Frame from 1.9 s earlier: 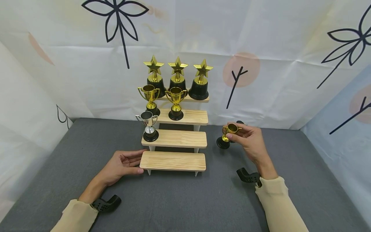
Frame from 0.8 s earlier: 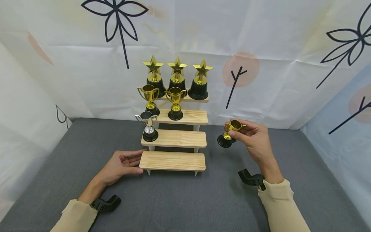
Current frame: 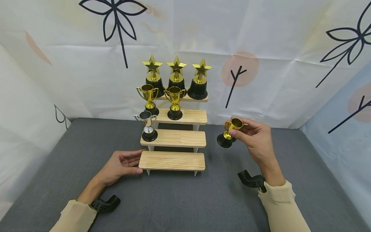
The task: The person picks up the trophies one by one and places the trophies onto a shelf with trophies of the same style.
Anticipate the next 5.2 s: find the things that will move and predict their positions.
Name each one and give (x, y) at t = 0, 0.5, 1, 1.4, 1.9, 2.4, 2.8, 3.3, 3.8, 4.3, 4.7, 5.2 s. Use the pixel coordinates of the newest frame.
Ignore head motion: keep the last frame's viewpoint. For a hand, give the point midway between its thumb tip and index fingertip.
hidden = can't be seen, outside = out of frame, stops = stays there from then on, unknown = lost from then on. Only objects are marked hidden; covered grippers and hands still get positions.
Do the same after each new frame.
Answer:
small gold cup trophy with black base: (230, 133) (232, 132) (231, 133) (230, 133) (229, 130) (221, 122) (214, 117) (208, 113) (203, 110) (201, 110) (201, 109) (200, 107)
right hand: (231, 126) (234, 124) (234, 124) (233, 125) (230, 122) (221, 114) (214, 109) (206, 104) (201, 101) (198, 100) stops

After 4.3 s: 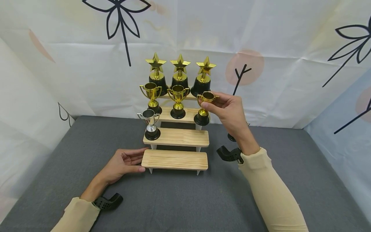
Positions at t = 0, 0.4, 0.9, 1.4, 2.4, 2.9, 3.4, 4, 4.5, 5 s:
right hand: (202, 99) (202, 98) (201, 97) (201, 97) (203, 97) (211, 98) (217, 105) (223, 114) (228, 118) (233, 119)

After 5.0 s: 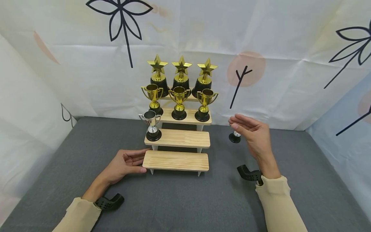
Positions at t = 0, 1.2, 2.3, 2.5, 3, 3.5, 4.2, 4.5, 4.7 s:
right hand: (234, 120) (259, 115) (252, 120) (250, 121) (244, 123) (243, 124) (240, 126) stops

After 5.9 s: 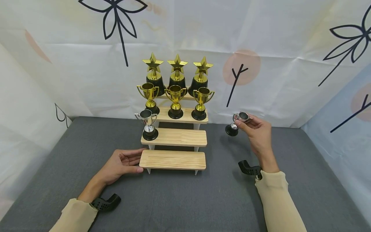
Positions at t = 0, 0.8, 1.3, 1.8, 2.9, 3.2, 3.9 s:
small silver cup trophy with black base: (237, 124) (235, 123) (234, 122) (233, 123) (224, 127) (220, 128) (212, 132)
right hand: (237, 118) (236, 116) (235, 116) (234, 117) (224, 120) (220, 122) (211, 127)

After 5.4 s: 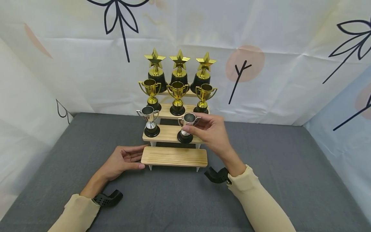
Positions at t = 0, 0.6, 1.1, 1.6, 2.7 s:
small silver cup trophy with black base: (187, 129) (180, 127) (178, 125) stops
right hand: (184, 123) (176, 120) (174, 119) stops

